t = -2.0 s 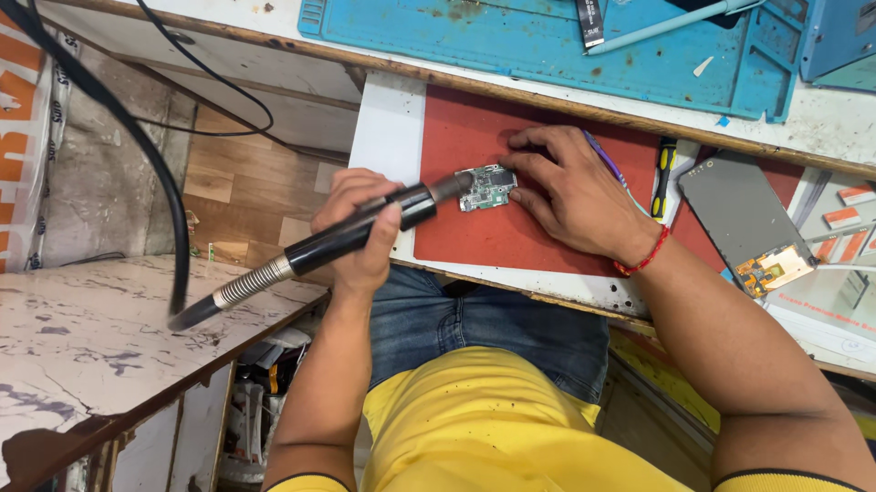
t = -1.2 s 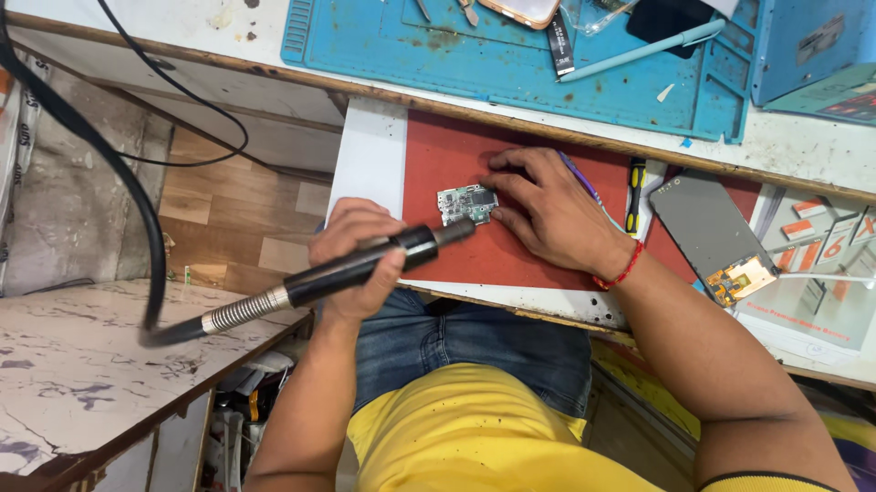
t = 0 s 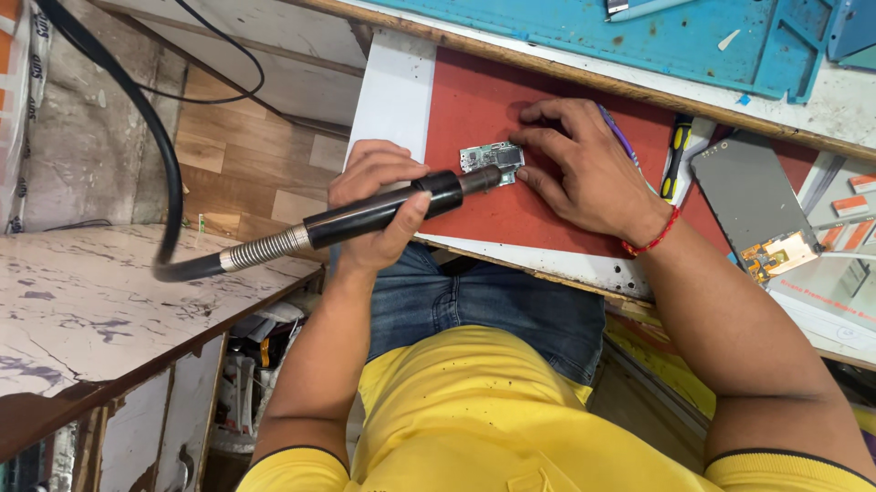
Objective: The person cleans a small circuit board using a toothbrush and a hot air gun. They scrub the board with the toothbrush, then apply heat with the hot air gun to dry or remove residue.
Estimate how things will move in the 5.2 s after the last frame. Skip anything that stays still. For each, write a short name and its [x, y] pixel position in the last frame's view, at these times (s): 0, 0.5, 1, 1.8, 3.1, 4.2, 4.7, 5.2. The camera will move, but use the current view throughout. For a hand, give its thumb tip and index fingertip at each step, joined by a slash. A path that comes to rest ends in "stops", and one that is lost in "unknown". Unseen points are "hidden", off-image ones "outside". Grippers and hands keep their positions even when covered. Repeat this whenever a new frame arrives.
black hot air gun: [365, 216] [352, 206] [353, 196] [361, 217] [368, 218] [365, 211] [360, 213] [370, 217]

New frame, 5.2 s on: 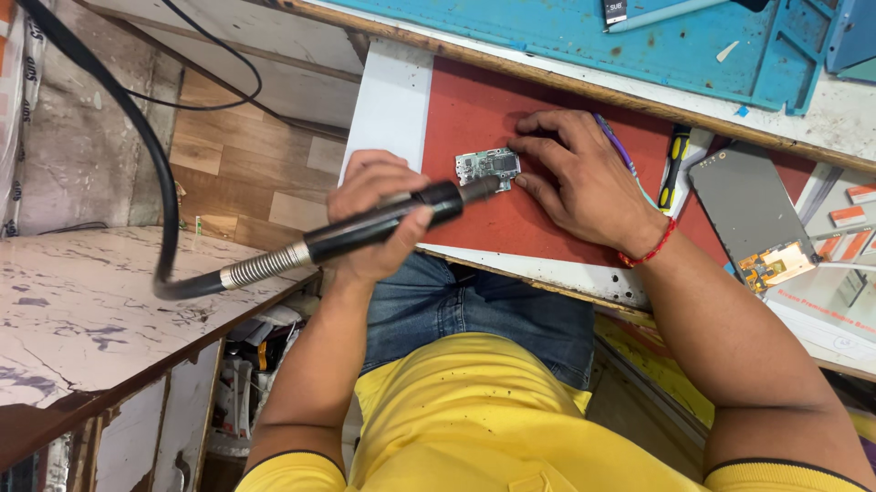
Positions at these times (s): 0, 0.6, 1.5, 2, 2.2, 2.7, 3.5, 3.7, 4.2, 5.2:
black hot air gun: [365, 228] [353, 231] [354, 231] [339, 213] [347, 226] [347, 237] [341, 234] [345, 238] [328, 234] [358, 226]
left hand: [424, 203]/[414, 178] [419, 214]/[413, 192] [412, 200]/[403, 180] [406, 195]/[398, 178] [413, 209]/[406, 187] [401, 205]/[394, 188] [402, 207]/[395, 189] [398, 206]/[391, 189] [382, 202]/[379, 186] [426, 207]/[413, 187]
right hand: [521, 181]/[513, 140] [521, 183]/[513, 142] [522, 184]/[513, 144] [515, 204]/[508, 146] [515, 200]/[511, 148] [517, 199]/[511, 147] [526, 186]/[514, 142] [526, 182]/[518, 142] [526, 182]/[521, 140] [522, 192]/[515, 154]

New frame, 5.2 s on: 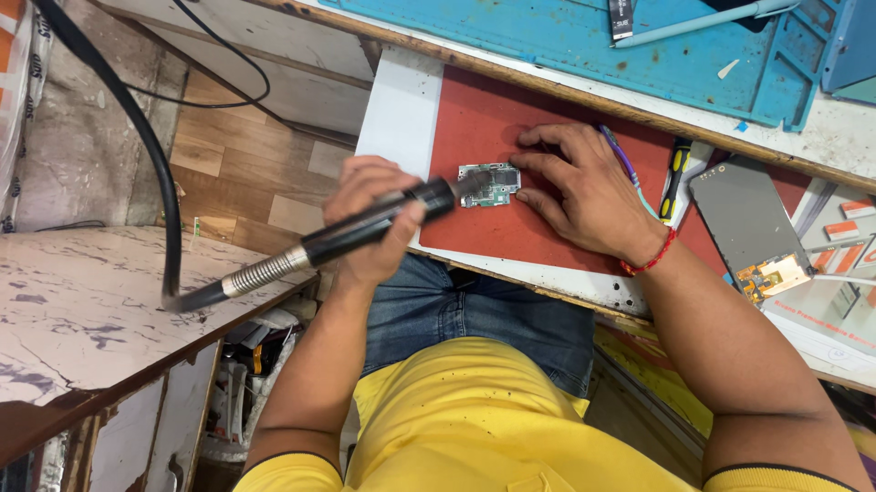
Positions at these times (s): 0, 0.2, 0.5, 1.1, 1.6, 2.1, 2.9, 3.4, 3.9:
black hot air gun: [361, 228] [356, 228] [375, 242] [367, 237] [366, 243] [331, 230] [343, 241] [353, 243] [360, 241]
left hand: [429, 211]/[416, 191] [425, 211]/[416, 189] [431, 217]/[420, 194] [429, 220]/[421, 195] [417, 215]/[410, 196] [391, 204]/[385, 189] [400, 214]/[396, 197] [407, 213]/[400, 193] [412, 207]/[402, 189]

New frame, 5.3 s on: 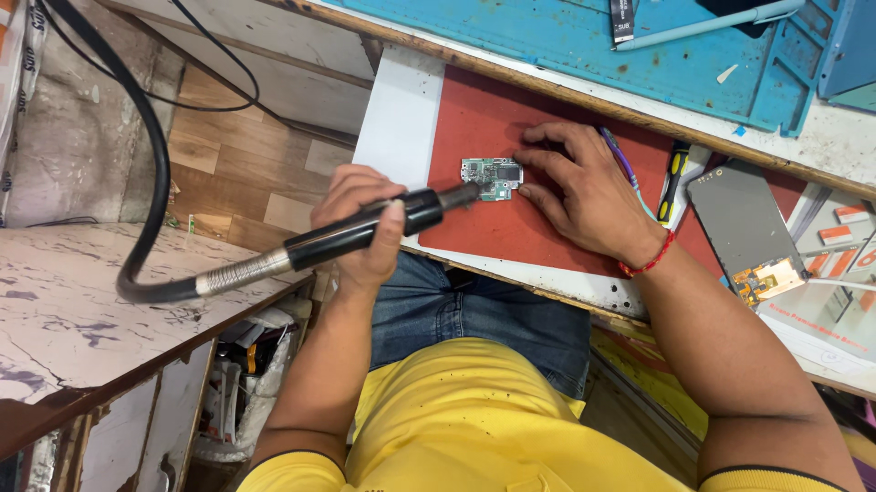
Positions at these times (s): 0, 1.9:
black hot air gun: [346, 235] outside
left hand: [396, 201]/[393, 190] outside
right hand: [524, 192]/[519, 153] [494, 254]/[489, 209]

